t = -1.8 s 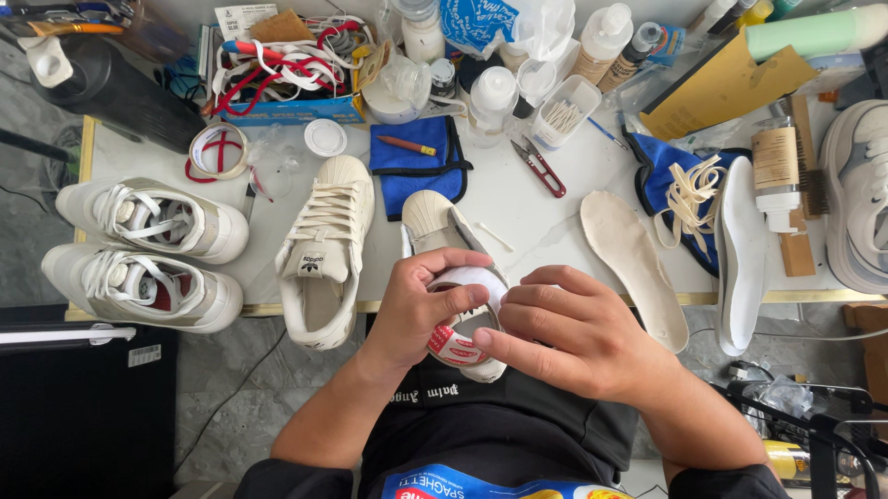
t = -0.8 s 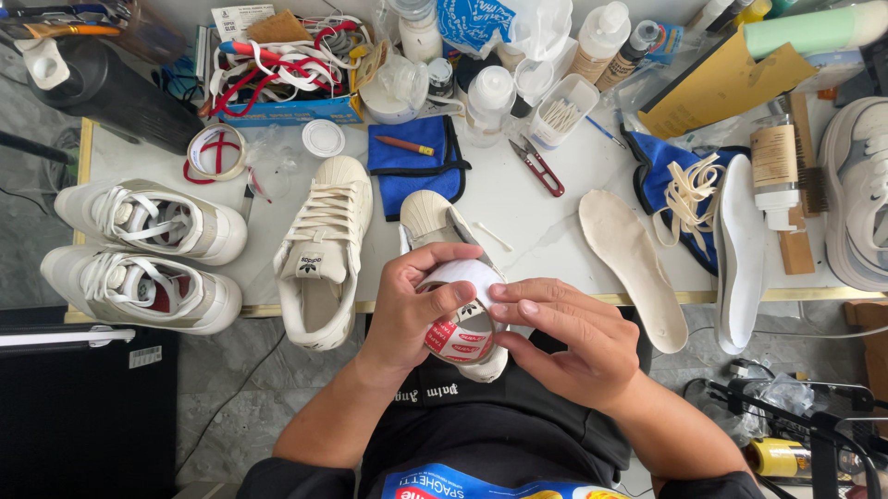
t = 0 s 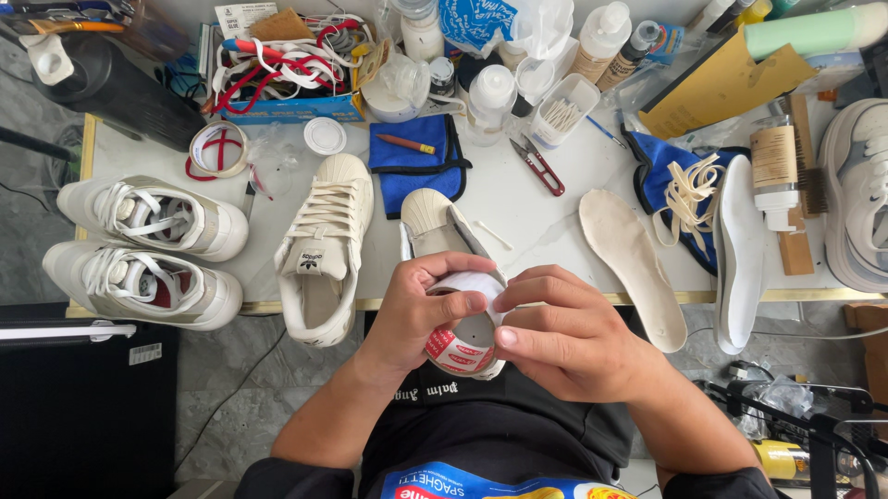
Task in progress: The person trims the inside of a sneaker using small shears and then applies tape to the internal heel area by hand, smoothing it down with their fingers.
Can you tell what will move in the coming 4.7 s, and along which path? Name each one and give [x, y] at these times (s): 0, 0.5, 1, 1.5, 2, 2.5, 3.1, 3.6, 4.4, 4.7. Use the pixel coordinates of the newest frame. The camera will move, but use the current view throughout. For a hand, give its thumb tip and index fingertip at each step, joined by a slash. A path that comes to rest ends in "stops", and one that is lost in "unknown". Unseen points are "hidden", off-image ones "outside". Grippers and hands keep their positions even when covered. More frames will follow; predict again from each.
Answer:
roll of clear tape with red-printed core: [465, 324] [465, 321] [463, 315] [464, 317] [468, 322] [462, 316] [463, 315] [464, 320] [454, 301] [450, 296]
left hand: [480, 302]/[490, 269] [476, 295]/[487, 265] [469, 286]/[479, 259] [475, 291]/[482, 262] [482, 300]/[493, 270] [472, 288]/[484, 258] [471, 288]/[480, 259] [478, 291]/[489, 264] [468, 293]/[462, 249] [466, 297]/[447, 246]
right hand: [499, 350]/[492, 329] [497, 346]/[493, 324] [489, 342]/[519, 302] [501, 327]/[503, 305] [495, 337]/[484, 343] [501, 328]/[500, 315] [506, 321]/[511, 310] [496, 341]/[485, 335] [506, 330]/[493, 297] [494, 339]/[493, 301]

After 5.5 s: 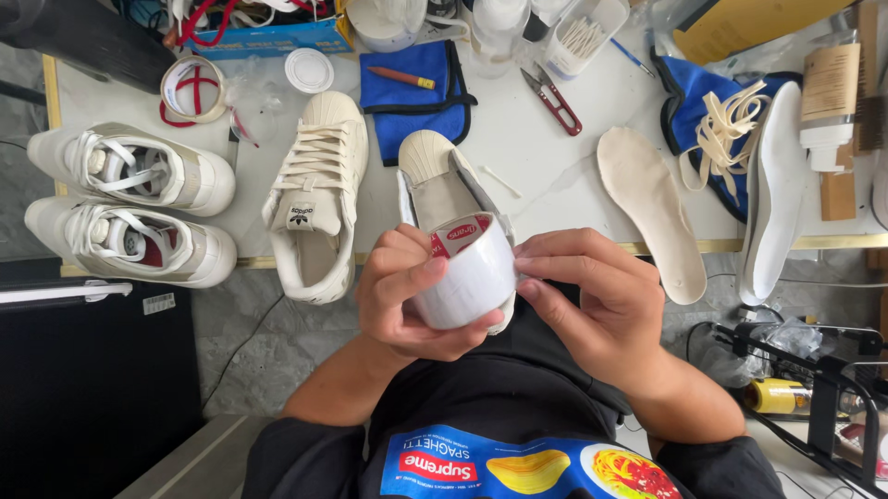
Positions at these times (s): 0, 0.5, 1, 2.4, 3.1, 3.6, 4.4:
roll of clear tape with red-printed core: [463, 270] [466, 278] [480, 284] [483, 283] [477, 275] [488, 288] [488, 286]
left hand: [500, 316]/[442, 264] [511, 332]/[455, 295] [517, 345]/[471, 300] [513, 335]/[466, 286] [511, 323]/[471, 283] [513, 349]/[457, 315] [514, 341]/[464, 310]
right hand: [526, 282]/[523, 265] [525, 284]/[524, 270] [535, 292]/[550, 289] [539, 287]/[553, 277] [530, 287]/[536, 272] [554, 276]/[561, 279] [602, 270]/[571, 226]

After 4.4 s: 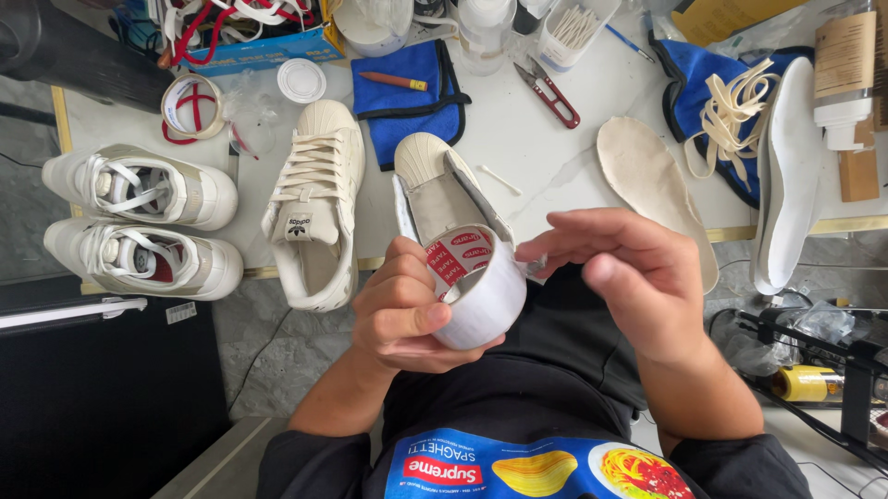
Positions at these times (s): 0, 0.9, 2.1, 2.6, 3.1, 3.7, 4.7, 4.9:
roll of clear tape with red-printed core: [475, 286] [480, 303] [454, 252] [434, 243] [481, 236] [544, 227] [491, 235] [494, 239]
left hand: [506, 339]/[446, 312] [496, 365]/[443, 327] [442, 269]/[408, 241] [408, 285]/[391, 188] [552, 237]/[558, 120] [553, 238]/[580, 176] [488, 246]/[508, 124] [497, 250]/[512, 128]
right hand: [590, 264]/[557, 221] [553, 257]/[557, 246] [595, 231]/[592, 218] [628, 207]/[626, 177] [631, 180]/[603, 150] [615, 108]/[607, 71] [598, 75]/[596, 86] [604, 83]/[601, 100]

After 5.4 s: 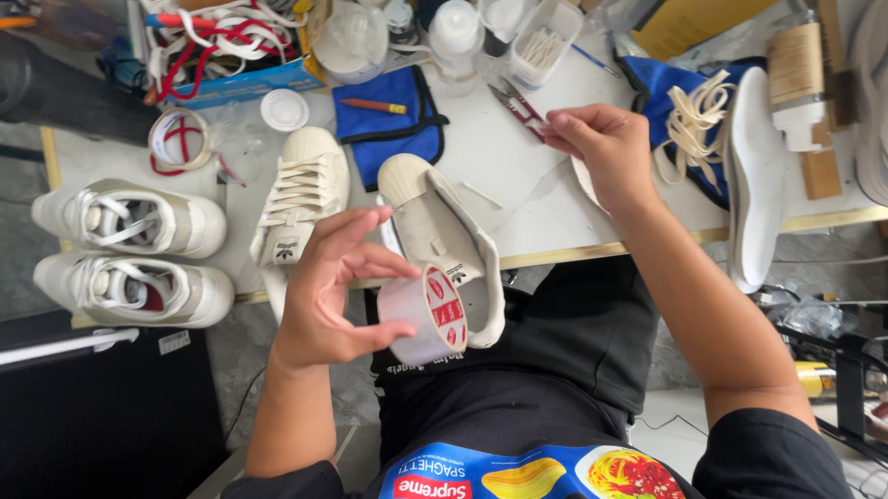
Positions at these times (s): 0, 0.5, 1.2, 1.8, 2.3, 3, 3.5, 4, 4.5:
roll of clear tape with red-printed core: [423, 315] [340, 388] [293, 416] [312, 361] [331, 347] [435, 305] [465, 282] [488, 245] [489, 259]
small red-handled thread snips: [520, 109] [520, 109] [520, 109] [520, 109] [520, 109] [556, 136] [560, 222] [542, 217] [537, 216]
left hand: [415, 332]/[377, 212] [374, 394]/[324, 291] [348, 411]/[289, 319] [349, 355]/[291, 263] [366, 343]/[305, 250] [452, 309]/[441, 193] [481, 293]/[483, 173] [507, 276]/[517, 149] [511, 279]/[512, 147]
right hand: [561, 114]/[553, 116] [357, 140]/[361, 143] [256, 154]/[260, 147] [247, 111]/[235, 110] [277, 82]/[278, 70] [568, 164]/[569, 129] [567, 237]/[548, 214] [544, 235]/[524, 208] [539, 236]/[530, 213]

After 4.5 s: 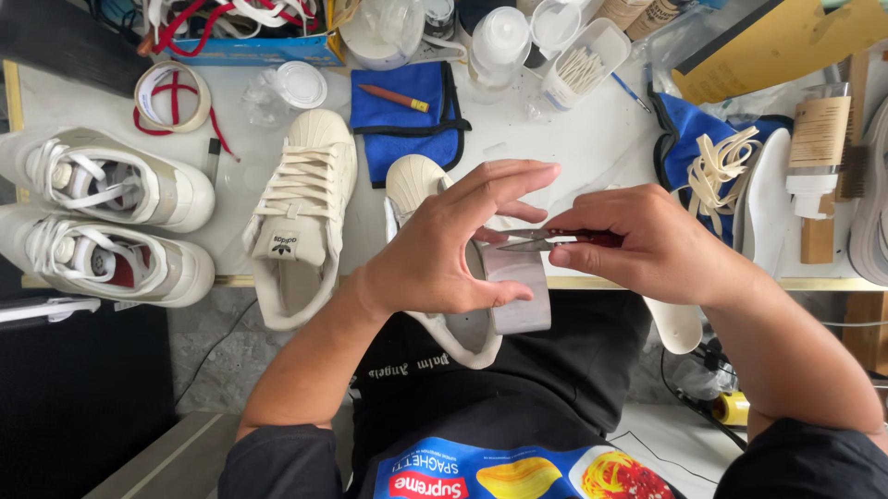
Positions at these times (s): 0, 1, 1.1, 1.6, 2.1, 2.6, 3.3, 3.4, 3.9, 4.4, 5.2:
roll of clear tape with red-printed core: [515, 287] [510, 324] [498, 349] [469, 263] [571, 199] [601, 134] stops
small red-handled thread snips: [558, 240] [562, 260] [561, 261] [506, 330] [624, 197] [648, 108] [536, 179] stops
unlaced cream Adidas sneaker: [444, 261] [444, 261] [444, 261] [444, 261] [444, 261] [444, 261] [444, 261] [444, 261] [444, 261] [442, 247] [444, 236]
cut strip of clear tape: hidden hidden [522, 239] [420, 136] [395, 166] [388, 213] [412, 236] [440, 241] [467, 251] [394, 227] [423, 167]
left hand: [523, 301]/[554, 170] [521, 331]/[545, 196] [515, 332]/[543, 184] [484, 206]/[432, 114] [410, 235]/[388, 131] [383, 282]/[375, 181] [342, 318]/[426, 237] [356, 328]/[454, 257] [378, 317]/[478, 260] [354, 336]/[413, 237] [430, 228]/[441, 188]
right hand: [557, 260]/[549, 234] [568, 272]/[560, 263] [572, 271]/[564, 262] [463, 344]/[504, 330] [594, 192]/[604, 205] [633, 124]/[648, 141] [490, 261]/[500, 209] [462, 305]/[463, 232] [479, 274]/[477, 271] [471, 305]/[441, 258] [442, 133]/[423, 145]

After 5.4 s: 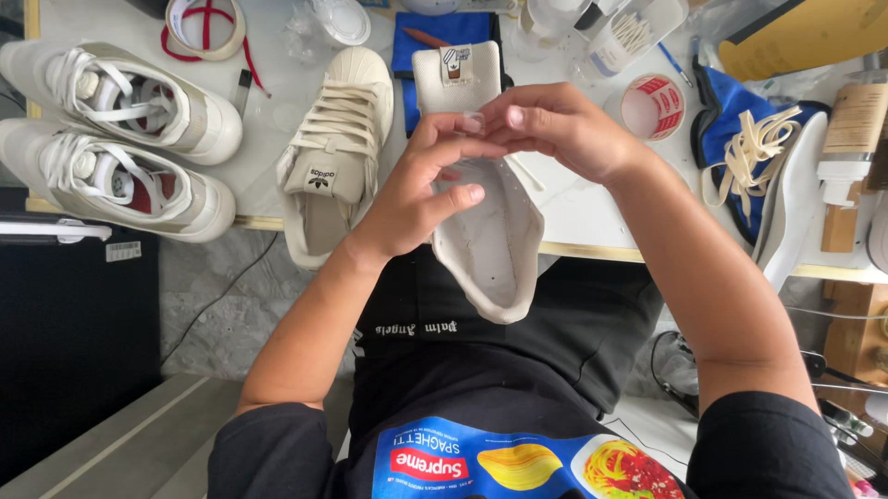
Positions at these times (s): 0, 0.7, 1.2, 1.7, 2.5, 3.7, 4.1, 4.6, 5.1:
unlaced cream Adidas sneaker: [484, 212] [486, 216] [486, 216] [486, 208] [498, 233] [498, 319] [488, 315] [504, 303] [500, 306]
cut strip of clear tape: [483, 136] [504, 151] [498, 171] [557, 177] [541, 255] [531, 314] [615, 318] [586, 389] [591, 332]
left hand: [479, 194]/[498, 154] [479, 224]/[497, 201] [483, 191]/[480, 149] [461, 170]/[422, 131] [510, 150]/[485, 137] [534, 239]/[514, 216] [517, 223]/[500, 198] [529, 218]/[511, 194] [528, 222]/[508, 199]
right hand: [515, 112]/[481, 115] [521, 124]/[512, 137] [524, 146]/[507, 159] [598, 169]/[573, 169] [634, 254]/[556, 246] [581, 376]/[541, 336] [683, 311]/[648, 308] [664, 364]/[627, 352] [638, 360]/[614, 337]

